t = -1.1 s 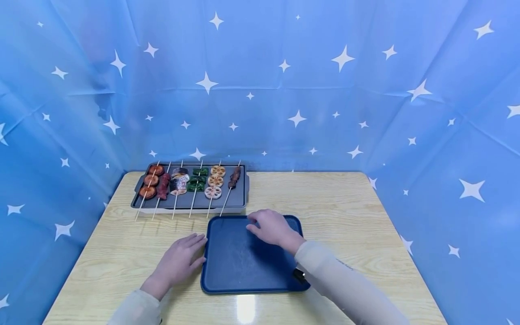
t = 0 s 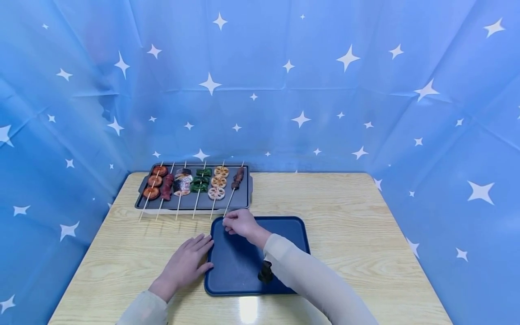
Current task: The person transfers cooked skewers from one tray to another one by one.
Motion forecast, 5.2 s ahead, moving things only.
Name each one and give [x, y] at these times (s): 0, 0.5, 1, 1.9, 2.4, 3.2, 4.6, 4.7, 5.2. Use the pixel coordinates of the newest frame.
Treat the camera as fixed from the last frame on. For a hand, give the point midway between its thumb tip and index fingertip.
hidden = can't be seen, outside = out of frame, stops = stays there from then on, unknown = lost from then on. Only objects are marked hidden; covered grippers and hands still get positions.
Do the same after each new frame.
brown meat skewer: [236, 182] [236, 182] [238, 182] [245, 172] [268, 169] [290, 194] [299, 234] stops
right hand: [229, 219] [227, 215] [233, 212] [245, 209] [269, 206] [301, 236] [315, 281] [314, 282] [310, 282]

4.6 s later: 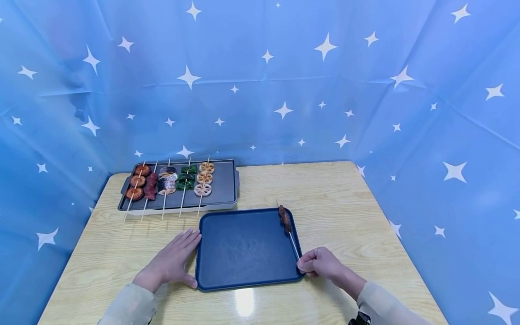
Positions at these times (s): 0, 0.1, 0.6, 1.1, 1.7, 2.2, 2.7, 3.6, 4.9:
right hand: [304, 267] [303, 269] [300, 269] [300, 272] [300, 272] [303, 252] [293, 236] [238, 219] [204, 214]

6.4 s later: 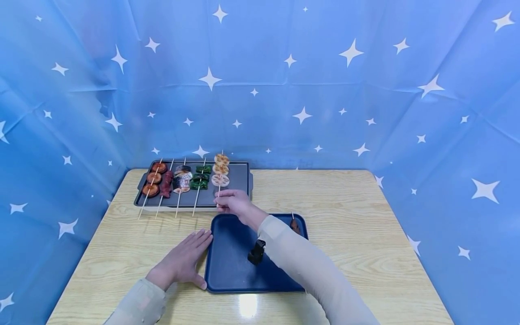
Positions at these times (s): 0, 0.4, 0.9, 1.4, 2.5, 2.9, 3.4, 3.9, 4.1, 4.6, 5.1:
lotus root skewer: [221, 171] [231, 165] [250, 166] [270, 179] [278, 229] [280, 237] [283, 240] [285, 241] [285, 242] [284, 242] [283, 237]
right hand: [222, 197] [234, 196] [255, 200] [277, 213] [288, 269] [290, 277] [292, 281] [293, 283] [292, 283] [292, 282] [298, 261]

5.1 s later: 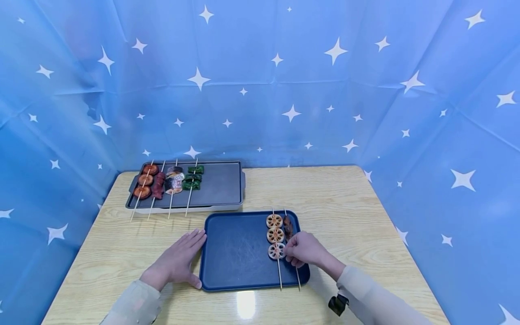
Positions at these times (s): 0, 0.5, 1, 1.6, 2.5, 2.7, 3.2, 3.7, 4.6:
right hand: [291, 255] [283, 232] [261, 224] [238, 223] [206, 218] [200, 215] [194, 210] [192, 213] [190, 209]

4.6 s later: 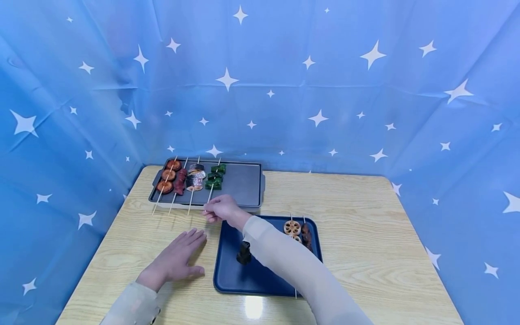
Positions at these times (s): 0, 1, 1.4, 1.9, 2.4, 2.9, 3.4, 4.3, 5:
green pepper skewer: [216, 177] [234, 169] [250, 174] [272, 183] [280, 202] [278, 226] [276, 237] [273, 239] [272, 239]
right hand: [209, 208] [235, 211] [256, 219] [277, 230] [291, 252] [291, 277] [287, 288] [283, 290] [288, 276]

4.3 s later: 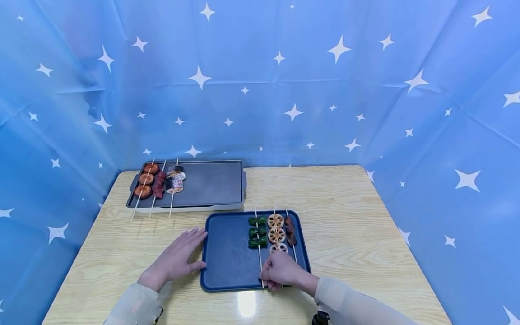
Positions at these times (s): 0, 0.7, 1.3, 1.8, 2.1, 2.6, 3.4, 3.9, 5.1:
left hand: [212, 248] [214, 247] [206, 233] [190, 221] [175, 216] [175, 218] [178, 213] [179, 213] [180, 208]
right hand: [269, 281] [273, 267] [310, 223] [307, 226] stops

